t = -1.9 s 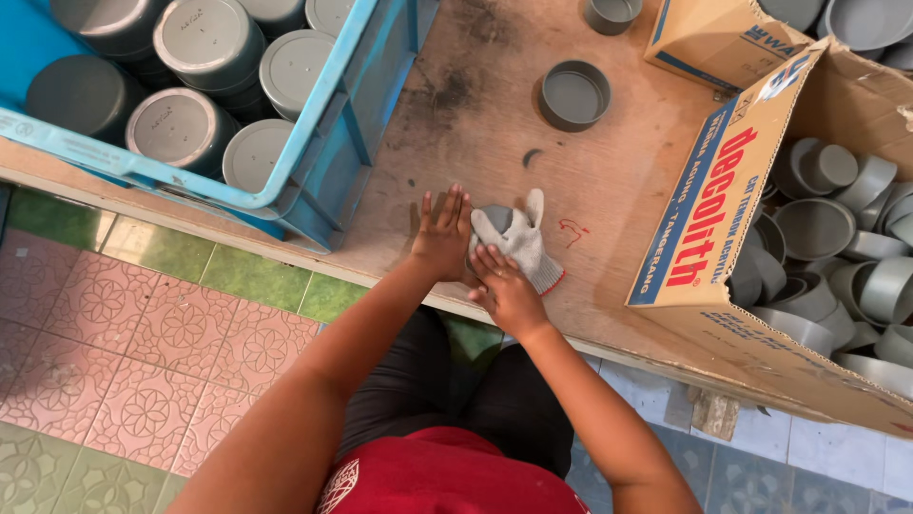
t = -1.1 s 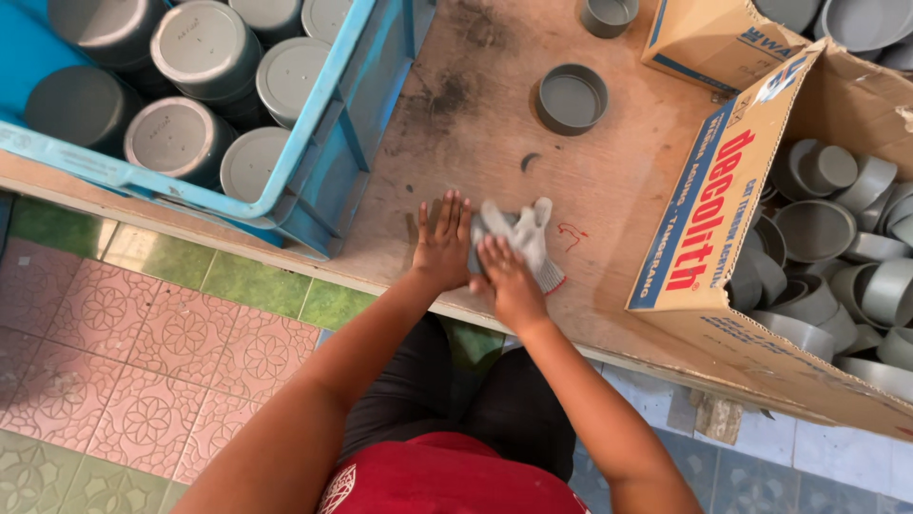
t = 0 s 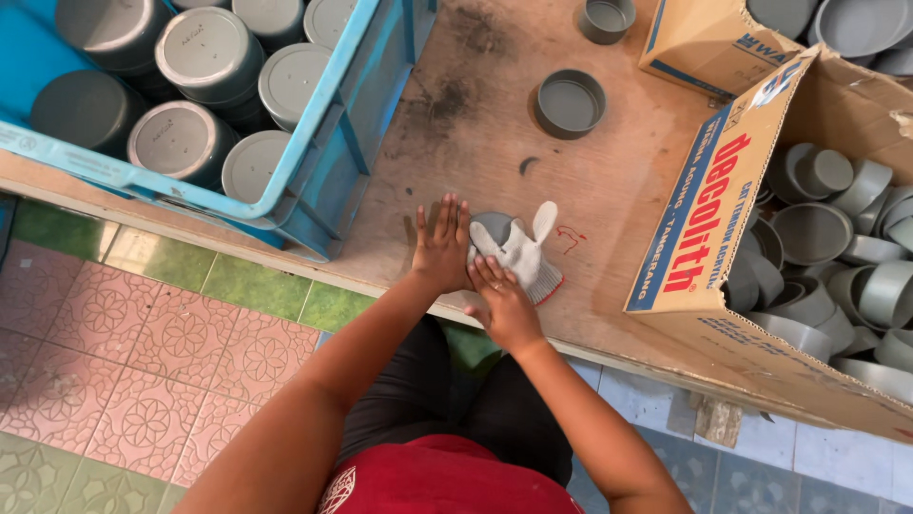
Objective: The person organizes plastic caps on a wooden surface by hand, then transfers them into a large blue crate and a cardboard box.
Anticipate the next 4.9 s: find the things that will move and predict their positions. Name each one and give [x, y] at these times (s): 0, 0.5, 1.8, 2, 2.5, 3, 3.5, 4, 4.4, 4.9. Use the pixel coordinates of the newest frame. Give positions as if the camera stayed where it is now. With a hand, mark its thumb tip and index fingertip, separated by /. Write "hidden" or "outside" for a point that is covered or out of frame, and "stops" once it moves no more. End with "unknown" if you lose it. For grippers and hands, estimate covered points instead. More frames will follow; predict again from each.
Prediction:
white work glove: [524, 258] [524, 236] [528, 238] [536, 236] [526, 245] [533, 260] [541, 237] [524, 253] [526, 238] [541, 235]
left hand: [473, 281]/[464, 206] [487, 283]/[465, 203] [484, 286]/[464, 203] [490, 290]/[468, 206] [475, 281]/[470, 203] [479, 288]/[472, 206] [484, 288]/[468, 204] [470, 287]/[469, 203] [479, 277]/[469, 203] [483, 282]/[472, 205]
right hand: [460, 313]/[468, 266] [460, 249]/[470, 218] [465, 256]/[480, 220] [478, 249]/[500, 218] [461, 276]/[471, 238] [462, 306]/[481, 262] [469, 254]/[500, 217] [460, 300]/[462, 259] [467, 262]/[467, 229] [473, 259]/[507, 218]

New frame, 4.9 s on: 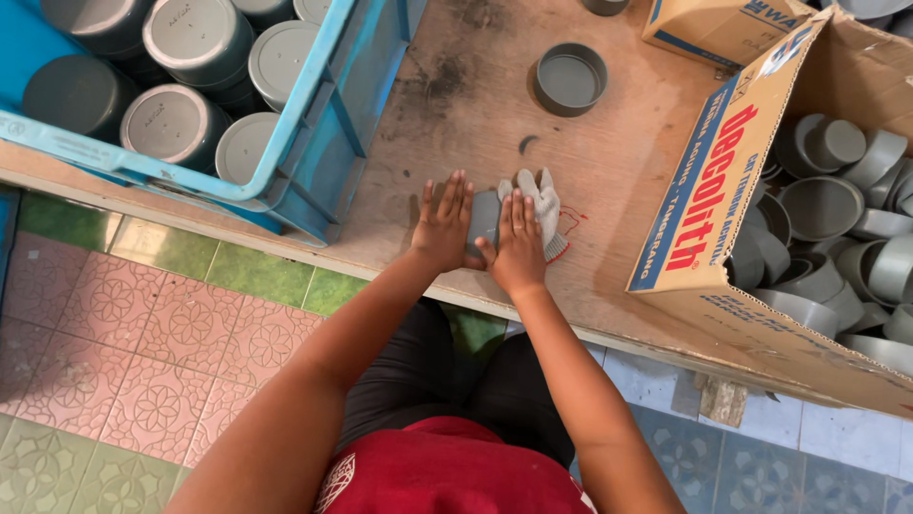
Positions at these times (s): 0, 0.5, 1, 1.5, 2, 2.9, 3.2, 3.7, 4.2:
gray plastic cap: [485, 224] [487, 228] [489, 227] [487, 227] [487, 229] [489, 209] [491, 182] [443, 82] outside
left hand: [482, 265]/[469, 186] [491, 268]/[484, 186] [490, 273]/[484, 185] [488, 269]/[483, 187] [489, 273]/[482, 188] [490, 255]/[487, 167] [490, 239]/[481, 129] [461, 161]/[413, 2] [332, 21]/outside
right hand: [472, 241]/[506, 199] [490, 257]/[502, 216] [470, 246]/[500, 179] [487, 286]/[494, 187] [489, 289]/[491, 188] [495, 267]/[495, 170] [502, 249]/[494, 132] [475, 170]/[429, 3] [353, 41]/outside

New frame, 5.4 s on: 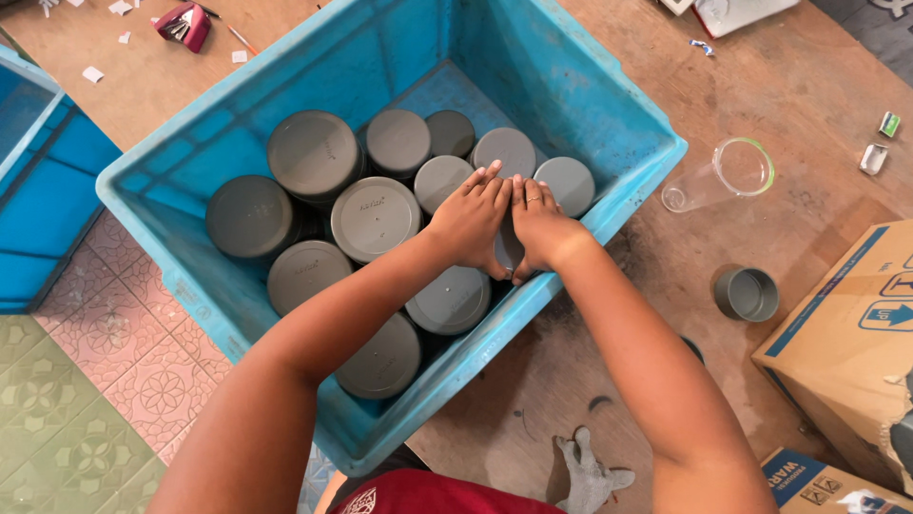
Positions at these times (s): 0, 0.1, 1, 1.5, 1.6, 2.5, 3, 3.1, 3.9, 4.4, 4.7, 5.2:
left hand: [506, 284]/[509, 183] [507, 283]/[510, 182] [501, 286]/[503, 188] [504, 283]/[507, 186] [506, 284]/[507, 187] [505, 282]/[506, 177] [514, 288]/[519, 173] [517, 291]/[523, 175] [620, 427]/[675, 310] outside/[676, 458] outside outside
right hand: [516, 287]/[519, 181] [517, 285]/[521, 180] [513, 287]/[514, 186] [519, 284]/[517, 182] [521, 286]/[518, 183] [520, 283]/[514, 173] [524, 286]/[526, 172] [526, 290]/[531, 172] [624, 422]/[677, 306] outside/[678, 453] outside outside

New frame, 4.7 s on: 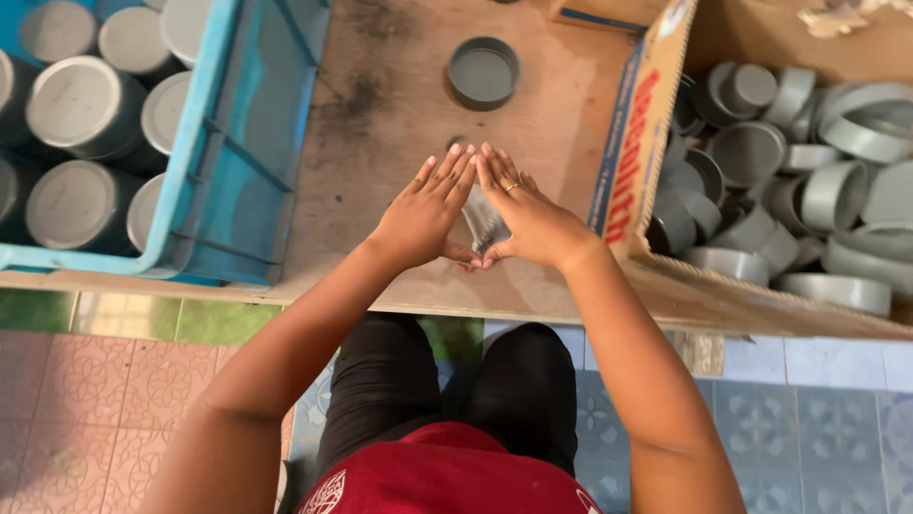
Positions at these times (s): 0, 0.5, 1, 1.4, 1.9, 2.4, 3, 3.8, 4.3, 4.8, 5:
gray plastic cap: [722, 93] [722, 93] [722, 93] [722, 93] [722, 93] [722, 93] [722, 93] [723, 105] [709, 112] stops
left hand: [477, 272]/[475, 162] [611, 241]/[657, 116] [739, 178]/[800, 66] [741, 152]/[787, 63] [708, 137]/[740, 70] [698, 141]/[730, 78] [691, 140]/[732, 77] [695, 132]/[740, 68] [680, 131]/[717, 86] stops
right hand: [483, 273]/[479, 158] [615, 234]/[661, 114] [743, 175]/[810, 66] [751, 149]/[801, 60] [732, 134]/[765, 53] [724, 129]/[761, 47] [725, 125]/[767, 41] [715, 130]/[758, 58] [699, 137]/[739, 68] [695, 127]/[735, 66] [688, 130]/[727, 75]

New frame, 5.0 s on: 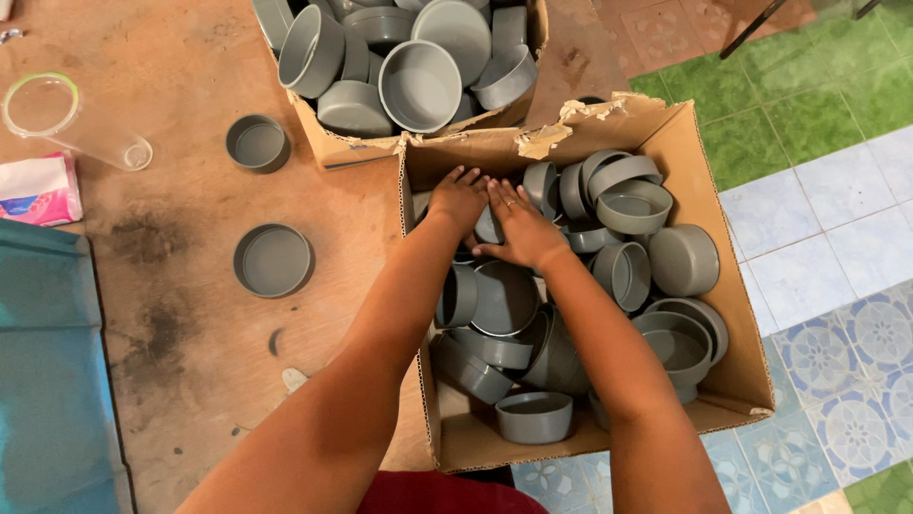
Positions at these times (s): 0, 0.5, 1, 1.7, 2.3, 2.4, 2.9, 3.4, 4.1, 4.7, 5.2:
gray plastic cap: [486, 221] [486, 220] [486, 223] [483, 226] [480, 227] [482, 226] [493, 232] [442, 312] [265, 471] stops
small gray plastic cap: hidden [498, 263] [495, 274] [506, 290] [506, 290] [506, 290] [506, 290] hidden hidden hidden hidden
left hand: [469, 248]/[487, 190] [467, 233]/[493, 183] [464, 243]/[496, 184] [468, 221]/[497, 179] [470, 215]/[487, 188] [473, 215]/[488, 188] [474, 260]/[496, 181] [437, 344]/[442, 231] [284, 490]/[252, 420] [288, 491]/[253, 431] [296, 488]/[247, 431]
right hand: [472, 255]/[489, 187] [490, 293]/[488, 229] [498, 306]/[484, 286] [482, 274]/[491, 202] [475, 268]/[488, 185] [475, 265]/[491, 185] [487, 279]/[498, 178] [442, 365]/[431, 252] [298, 500]/[235, 436] [298, 480]/[265, 415] [316, 426]/[279, 405]

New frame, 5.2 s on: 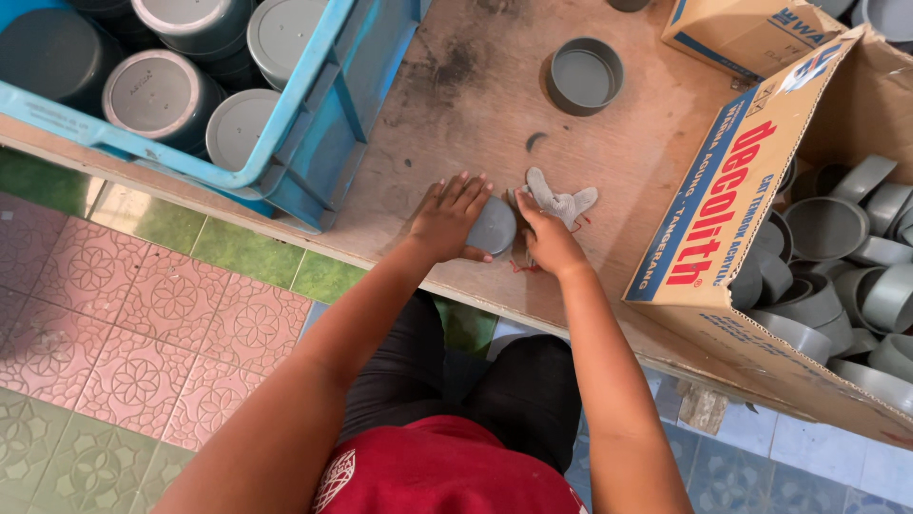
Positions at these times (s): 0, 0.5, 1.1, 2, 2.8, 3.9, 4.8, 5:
white work glove: [558, 208] [544, 215] [537, 219] [534, 229] stops
left hand: [493, 260]/[489, 186] [492, 260]/[488, 186] [492, 260]/[487, 184] [478, 253]/[487, 187] stops
right hand: [522, 231]/[513, 191] [539, 197]/[540, 167] [508, 222]/[494, 195] [462, 259]/[483, 220] [459, 255]/[481, 216] [467, 240]/[486, 206] [458, 242]/[484, 203] [451, 271]/[477, 221]

